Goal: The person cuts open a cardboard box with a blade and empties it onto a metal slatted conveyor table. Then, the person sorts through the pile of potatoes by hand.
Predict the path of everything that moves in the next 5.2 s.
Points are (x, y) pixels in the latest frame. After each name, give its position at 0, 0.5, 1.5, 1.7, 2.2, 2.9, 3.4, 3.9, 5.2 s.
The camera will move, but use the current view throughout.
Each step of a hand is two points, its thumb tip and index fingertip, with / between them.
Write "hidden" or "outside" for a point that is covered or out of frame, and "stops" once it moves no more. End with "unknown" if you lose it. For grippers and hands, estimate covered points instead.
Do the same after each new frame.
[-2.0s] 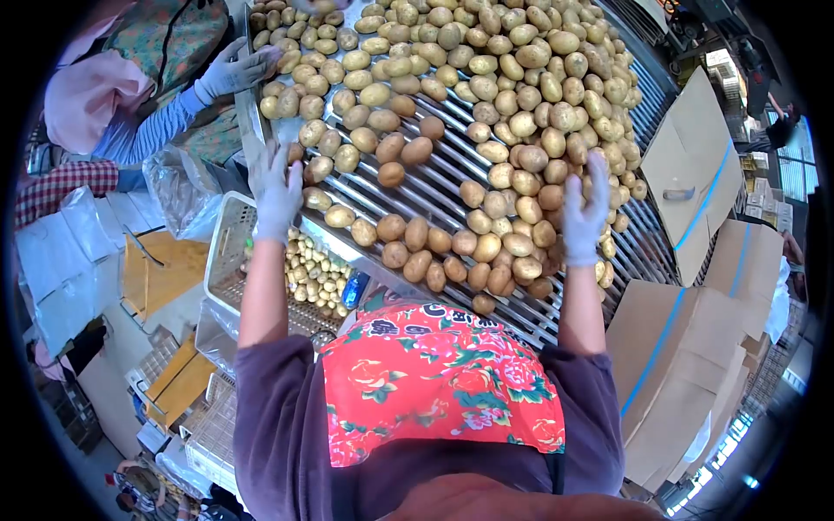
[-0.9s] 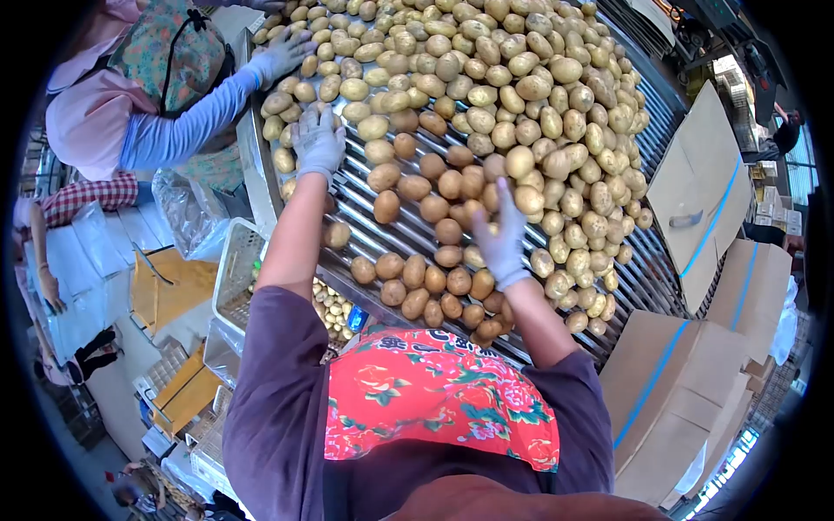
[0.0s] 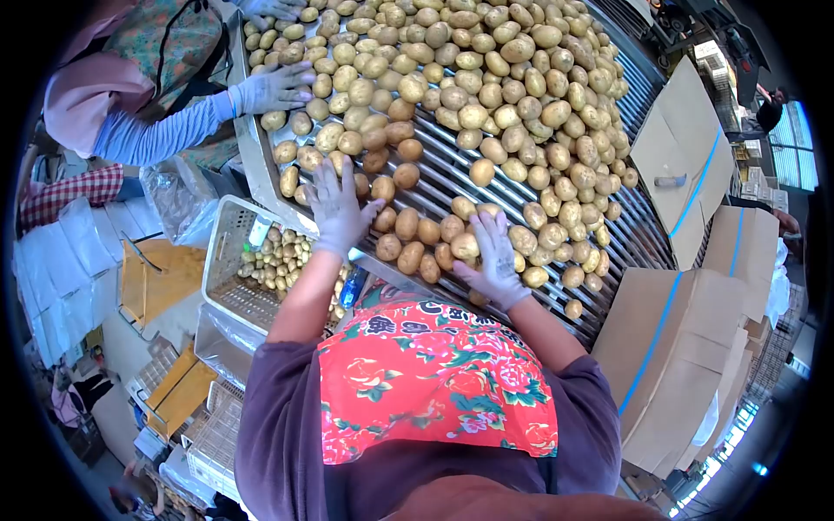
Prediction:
pile of potatoes: (469, 111) (453, 112) (458, 81) (456, 77) (460, 70) (444, 64) (449, 58) (449, 57) (445, 75)
left hand: (376, 202)/(345, 156) (328, 144)/(326, 98) (412, 145)/(403, 104) (406, 117)/(396, 79) (306, 98)/(297, 79) (432, 108)/(416, 71) (322, 59)/(306, 48) (306, 142)/(288, 117) (282, 73)/(282, 64)
right hand: (457, 267)/(477, 216) (388, 168)/(408, 137) (478, 131)/(493, 104) (440, 121)/(467, 86) (389, 130)/(401, 90) (525, 48)/(542, 32) (436, 17)/outside (358, 113)/(356, 74) (382, 110)/(393, 72)

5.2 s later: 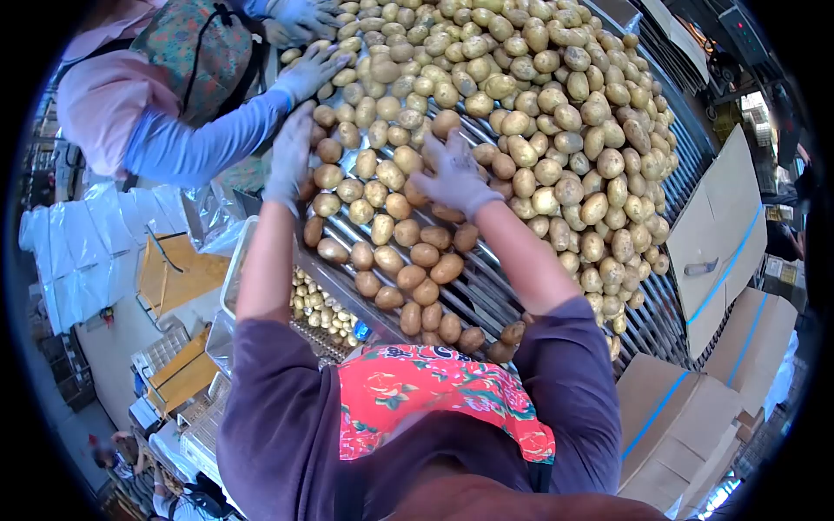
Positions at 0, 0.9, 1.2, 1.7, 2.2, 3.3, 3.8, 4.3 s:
pile of potatoes: (489, 143) (502, 131) (504, 126) (503, 142) (490, 160) (492, 156) (492, 156) (501, 163)
left hand: (310, 122)/(312, 107) (455, 149)/(446, 113) (434, 111)/(419, 76) (359, 192)/(343, 162) (360, 244)/(344, 214) (365, 234)/(346, 204) (365, 233)/(348, 204) (364, 175)/(363, 144)
right hand: (415, 180)/(432, 133) (567, 192)/(584, 173) (551, 185)/(562, 169) (508, 183)/(526, 159) (467, 261)/(483, 226) (461, 255)/(478, 218) stops

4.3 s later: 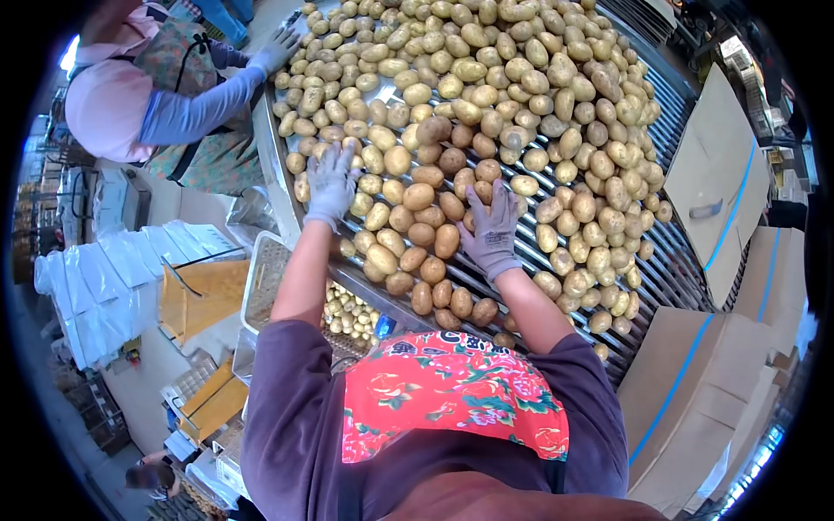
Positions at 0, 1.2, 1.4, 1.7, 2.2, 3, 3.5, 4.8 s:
pile of potatoes: (482, 137) (495, 129) (489, 132) (492, 147) (507, 148) (502, 136) (501, 154) (490, 137)
left hand: (357, 170)/(352, 142) (381, 179)/(381, 149) (376, 182)/(372, 156) (370, 187)/(347, 155) (437, 261)/(431, 222) (380, 162)/(385, 135) (385, 226)/(382, 198) (358, 164)/(353, 138)
right hand: (460, 224)/(469, 186) (460, 223)/(468, 186) (459, 222)/(467, 185) (468, 237)/(471, 202) (589, 291)/(616, 279) (449, 252)/(480, 213) (640, 289)/(649, 278) (548, 267)/(552, 242)

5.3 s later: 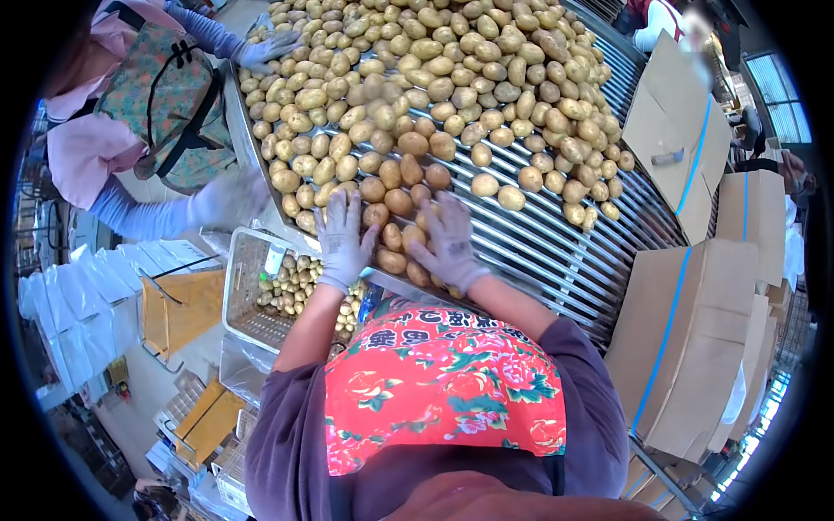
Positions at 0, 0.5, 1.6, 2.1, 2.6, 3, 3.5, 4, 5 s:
pile of potatoes: (437, 104) (436, 84) (416, 85) (421, 87) (433, 69) (426, 72) (440, 79) (450, 82) (446, 70)
round yellow potato: hidden hidden (373, 175) (341, 191) (312, 110) (316, 160) hidden hidden hidden
left hand: (375, 227)/(354, 190) (347, 146)/(332, 121) (354, 198)/(376, 186) (311, 167)/(344, 158) (297, 95)/(316, 88) (290, 139)/(323, 125) (315, 130)/(307, 119) (359, 120)/(351, 93) (347, 197)/(327, 171)
right hand: (415, 247)/(429, 204) (426, 190)/(426, 169) (399, 193)/(385, 153) (482, 191)/(506, 163) (382, 174)/(410, 136) (474, 196)/(468, 184) (397, 242)/(394, 204) (381, 165)/(411, 131) (568, 110)/(575, 100)

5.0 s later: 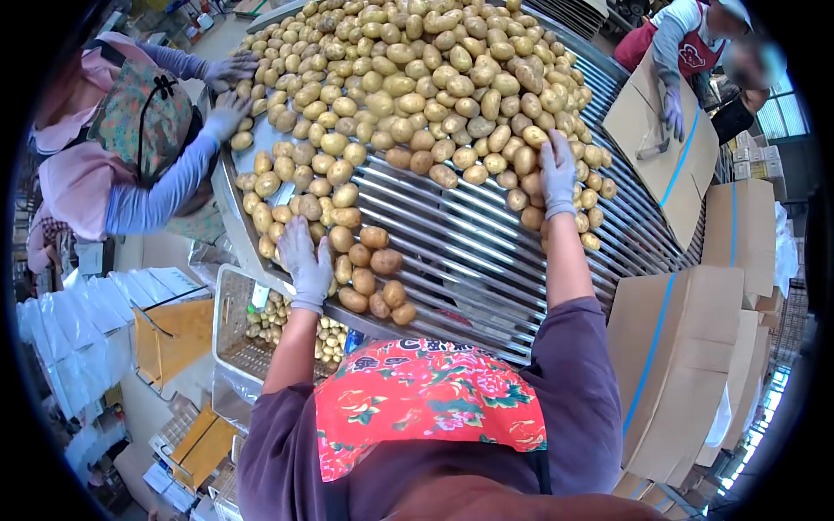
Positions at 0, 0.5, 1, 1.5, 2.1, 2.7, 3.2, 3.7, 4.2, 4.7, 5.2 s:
pile of potatoes: (417, 111) (415, 95) (412, 103) (418, 113) (418, 105) (419, 108) (406, 114) (413, 100) (401, 106) (394, 123) (394, 123)
left hand: (326, 239)/(305, 215) (361, 162)/(366, 131) (344, 152)/(333, 121) (344, 218)/(334, 188) (367, 157)/(351, 125) (305, 163)/(294, 143) (354, 223)/(340, 188) (343, 161)/(333, 120) (357, 186)/(339, 152) (392, 261)/(380, 225) (380, 247)/(381, 219)
right hand: (542, 144)/(550, 131) (447, 107)/(441, 87) (453, 82)/(457, 79) (394, 211)/(399, 173) (423, 96)/(445, 79) (315, 140)/(323, 110) (418, 194)/(426, 167) (395, 100)/(401, 98) (410, 100)/(418, 92) (390, 234)/(386, 235) (386, 223)/(379, 230)

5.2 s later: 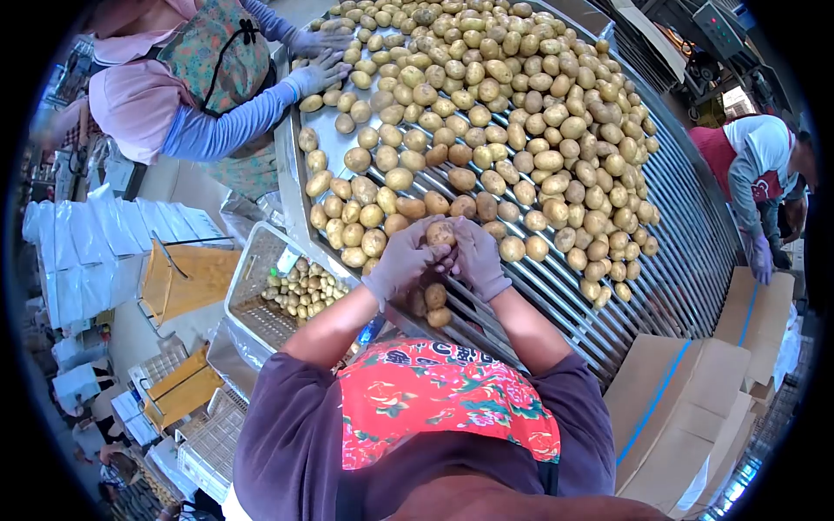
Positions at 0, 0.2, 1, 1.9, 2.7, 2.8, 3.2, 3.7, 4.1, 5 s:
pile of potatoes: (489, 130) (491, 127) (491, 115) (467, 154) (426, 151) (453, 160) (502, 126) (512, 129) (490, 143) (507, 107)
oblong yellow potato: hidden hidden (382, 157) (342, 262) hidden hidden hidden hidden hidden hidden
left hand: (447, 247)/(451, 220) (412, 172)/(414, 161) (396, 169)/(383, 138) (360, 274)/(340, 242) (291, 249)/(288, 235) (351, 239)/(346, 217) (447, 195)/(441, 157) (358, 140)/(344, 117) (395, 285)/(381, 242) (374, 141)/(361, 116)
right hand: (455, 225)/(443, 229) (449, 213)/(451, 199) (442, 191)/(436, 178) (338, 285)/(330, 241) (454, 240)/(456, 219) (469, 255)/(482, 230) (493, 201)/(507, 179) (395, 181)/(402, 145) (479, 327)/(493, 282) (615, 156)/(625, 146)

